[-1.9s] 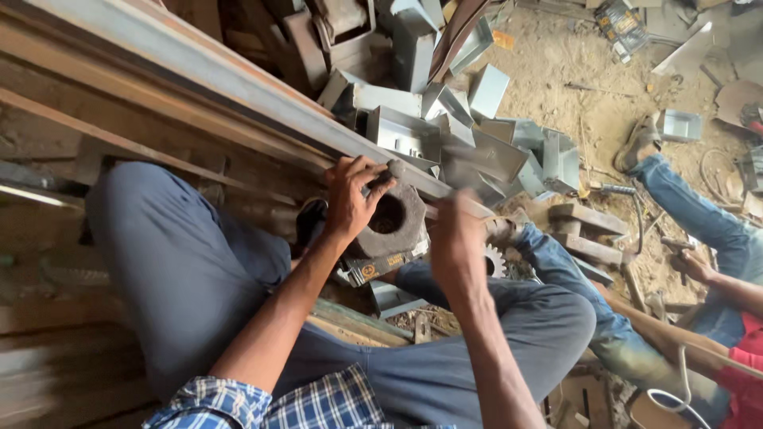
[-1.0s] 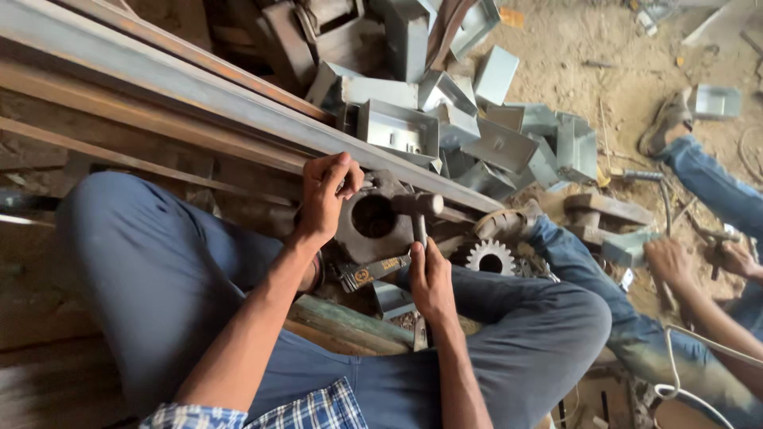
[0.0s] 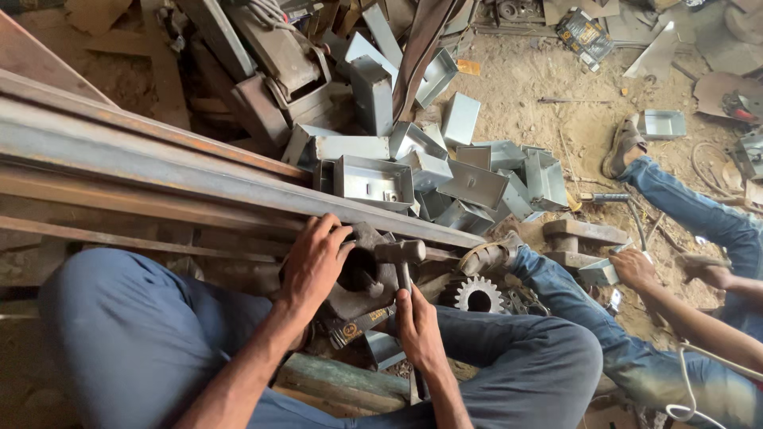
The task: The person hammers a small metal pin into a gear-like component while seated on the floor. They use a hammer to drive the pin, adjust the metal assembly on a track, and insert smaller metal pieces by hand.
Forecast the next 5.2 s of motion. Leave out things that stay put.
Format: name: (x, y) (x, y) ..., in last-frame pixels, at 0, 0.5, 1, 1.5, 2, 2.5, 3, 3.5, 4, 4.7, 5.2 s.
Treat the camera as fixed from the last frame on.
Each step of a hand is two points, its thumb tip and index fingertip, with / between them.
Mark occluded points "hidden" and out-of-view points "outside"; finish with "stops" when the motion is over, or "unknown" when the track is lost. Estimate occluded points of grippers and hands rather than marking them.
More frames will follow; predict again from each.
steel hammer: (404, 276) (406, 275) (406, 264) (406, 265) (406, 264) (406, 263) (404, 261) (389, 258) (388, 259) (389, 258) (398, 259)
small square metal plate with hole: hidden hidden (392, 288) (388, 290) (384, 292) (347, 229) stops
left hand: (355, 247)/(348, 230) (349, 238)/(346, 226) (346, 236)/(354, 226) (397, 305)/(379, 275) (392, 290)/(387, 280) (350, 237)/(347, 224) stops
right hand: (402, 290)/(396, 295) (402, 290)/(396, 299) (405, 279)/(399, 291) (407, 278)/(396, 291) (407, 278)/(397, 293) (407, 278)/(399, 297) (400, 282)/(414, 269) (386, 273)/(401, 264) (386, 273)/(400, 269) (384, 272)/(399, 271) (396, 276)/(407, 270)

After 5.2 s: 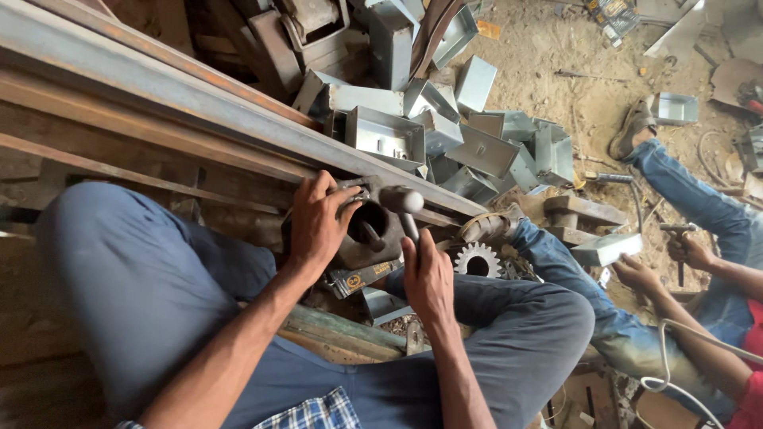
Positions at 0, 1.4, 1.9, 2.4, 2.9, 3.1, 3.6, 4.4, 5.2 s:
steel hammer: (409, 225) (427, 225) (444, 233) (393, 235) (394, 240) (405, 255) (406, 267) hidden (403, 264)
small square metal plate with hole: (360, 194) (389, 196) (388, 166) (350, 169) (380, 203) (390, 221) (390, 218) (408, 215) (454, 203)
small square metal plate with hole: hidden hidden hidden hidden hidden hidden hidden (377, 216) (360, 206)
left hand: (360, 204)/(357, 187) (383, 212)/(393, 199) (383, 175)/(377, 169) (343, 172)/(349, 162) (378, 206)/(384, 188) (395, 231)/(400, 210) (386, 221)/(387, 215) (372, 221)/(381, 201) (360, 199)/(365, 189)
right hand: (405, 241)/(416, 237) (430, 238)/(426, 257) (443, 244)/(433, 266) (401, 251)/(415, 236) (386, 248)/(405, 215) (383, 245)/(401, 218) (401, 232)/(401, 228) (400, 220)/(401, 204) (428, 207)/(432, 197)

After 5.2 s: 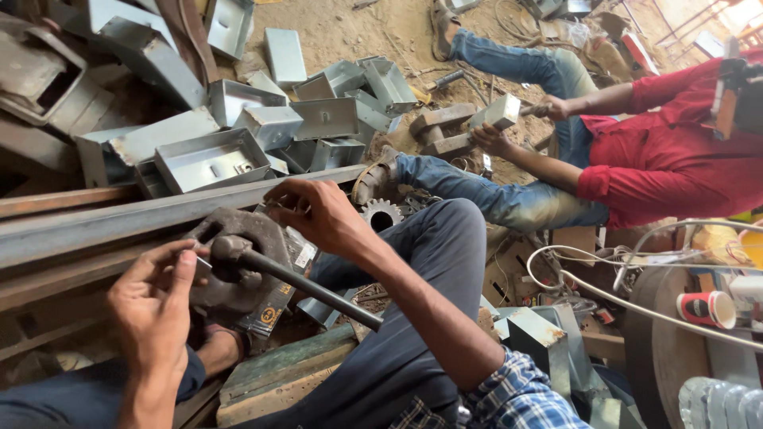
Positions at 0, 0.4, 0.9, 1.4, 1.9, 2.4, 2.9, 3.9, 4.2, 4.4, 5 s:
steel hammer: (286, 276) (286, 276) (286, 276) (286, 276) (256, 264) (254, 239) (268, 226) (294, 242) (295, 244) (290, 248) (259, 234)
small square metal plate with hole: (277, 205) (264, 221) (252, 227) (249, 240) stops
small square metal plate with hole: (202, 261) (192, 260) (184, 269) (170, 277) hidden hidden hidden hidden hidden hidden hidden
left hand: (195, 255)/(194, 242) (211, 254)/(209, 244) (205, 256)/(206, 254) (188, 263)/(188, 260) (201, 273)/(172, 256) (198, 271)/(177, 260) (203, 270)/(178, 260) (224, 269)/(200, 263) (226, 270)/(203, 263) (227, 267)/(197, 260) (220, 260)/(198, 259)
right hand: (275, 215)/(275, 201) (273, 225)/(267, 211) (265, 239)/(263, 224) (277, 232)/(273, 210) (282, 278)/(255, 244) (294, 259)/(257, 222) (304, 239)/(278, 202) (293, 266)/(303, 254) (293, 271)/(304, 257) (292, 273)/(300, 257) (305, 241)/(288, 203)

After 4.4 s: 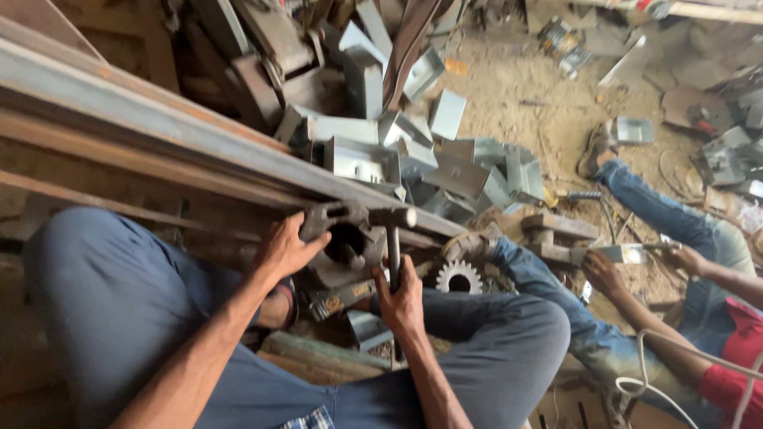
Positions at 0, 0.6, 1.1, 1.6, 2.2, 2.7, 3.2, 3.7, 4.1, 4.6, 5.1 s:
steel hammer: (393, 248) (412, 218) (373, 227) (368, 236) (393, 251) (393, 251) (393, 251) (428, 274) (436, 268) (407, 252) (390, 252)
small square metal plate with hole: (373, 232) (373, 232) (373, 232) (373, 232) (380, 223) (383, 223) (391, 216) (594, 313) hidden hidden hidden
left hand: (330, 235)/(311, 217) (330, 227)/(314, 217) (330, 231)/(314, 218) (327, 220)/(308, 209) (324, 213)/(313, 200) (362, 232)/(362, 198) (356, 234)/(359, 212) (371, 241)/(377, 222) (380, 231)/(384, 220) (357, 222)/(360, 210) (348, 214)/(348, 207)
right hand: (375, 269)/(386, 262) (417, 247)/(426, 212) (383, 260)/(382, 222) (379, 261)/(384, 236) (379, 229)/(383, 208) (374, 222)/(378, 213) (385, 219)/(389, 208) (590, 296)/(588, 295) (554, 355)/(560, 352) (523, 331)/(525, 328) (593, 299)/(600, 292)

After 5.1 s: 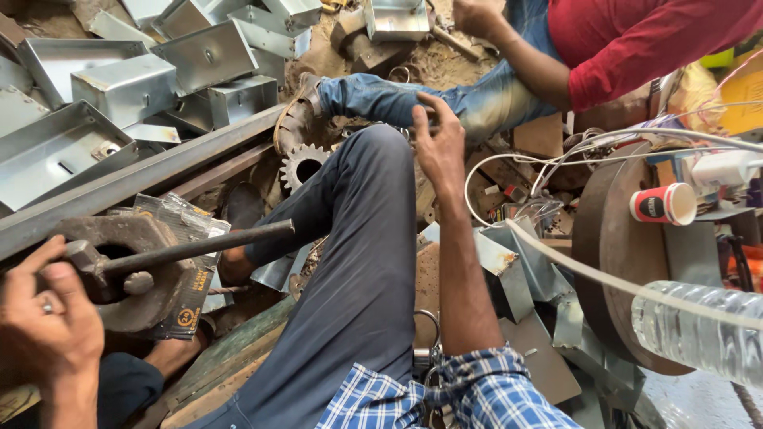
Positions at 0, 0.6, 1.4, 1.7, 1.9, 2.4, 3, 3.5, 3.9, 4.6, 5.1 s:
steel hammer: (179, 251) (188, 243) (193, 247) (188, 249) (184, 230) (221, 188) (174, 198) (169, 219) (152, 195) (166, 220) (203, 215)
small square metal plate with hole: (49, 306) outside (5, 300) (20, 286) (2, 288) (90, 253) (77, 251) (77, 251) (77, 251) (104, 233) (120, 222)
left hand: (57, 276)/(58, 264) (33, 299)/(0, 287) (67, 279)/(36, 273) (64, 276)/(48, 265) (53, 271)/(33, 264) (119, 243)/(96, 234) (56, 285)/outside (51, 292)/outside (63, 285)/outside (62, 289)/(12, 252) (107, 244)/(110, 208)
right hand: (415, 110)/(419, 95) (132, 282)/(105, 248) (148, 271)/(128, 236) (152, 277)/(125, 250) (168, 255)/(148, 229) (188, 213)/(180, 200) (144, 234)/(117, 195) (149, 254)/(114, 231) (114, 234)/(81, 203) (146, 251)/(115, 223) (172, 248)/(154, 215)

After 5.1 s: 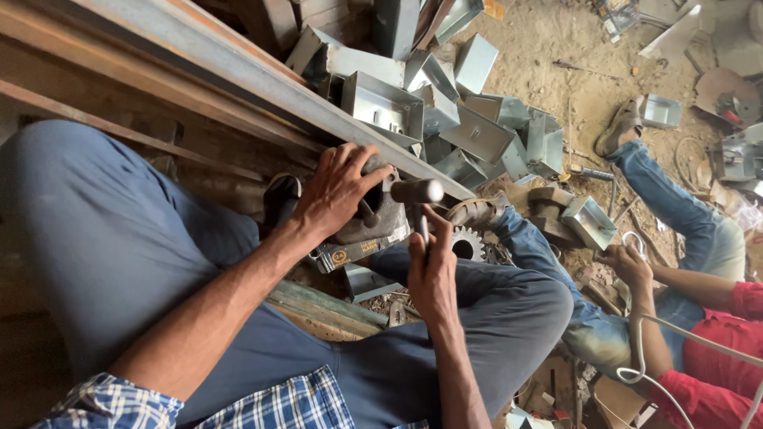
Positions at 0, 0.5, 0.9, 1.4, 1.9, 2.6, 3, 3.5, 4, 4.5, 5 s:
steel hammer: (421, 222) (427, 222) (454, 196) (433, 227) (433, 246) (435, 243) (440, 217) (403, 207) (435, 224) (446, 238) (446, 243)
left hand: (356, 175)/(386, 164) (351, 172)/(378, 166) (341, 173)/(365, 146) (359, 175)/(373, 157) (371, 193)/(384, 191) (369, 194)/(368, 203) (342, 160)/(366, 148) (337, 163)/(365, 133) (384, 193)/(401, 170) (382, 207)/(398, 191) (380, 205)/(388, 211)
right hand: (416, 233)/(429, 207) (422, 228)/(434, 201) (436, 209)/(452, 185) (429, 229)/(442, 205) (432, 242)/(438, 230) (433, 239)/(441, 225) (436, 230)/(445, 199) (395, 225)/(405, 194) (433, 236)/(449, 207) (441, 240)/(455, 222) (445, 243)/(459, 225)

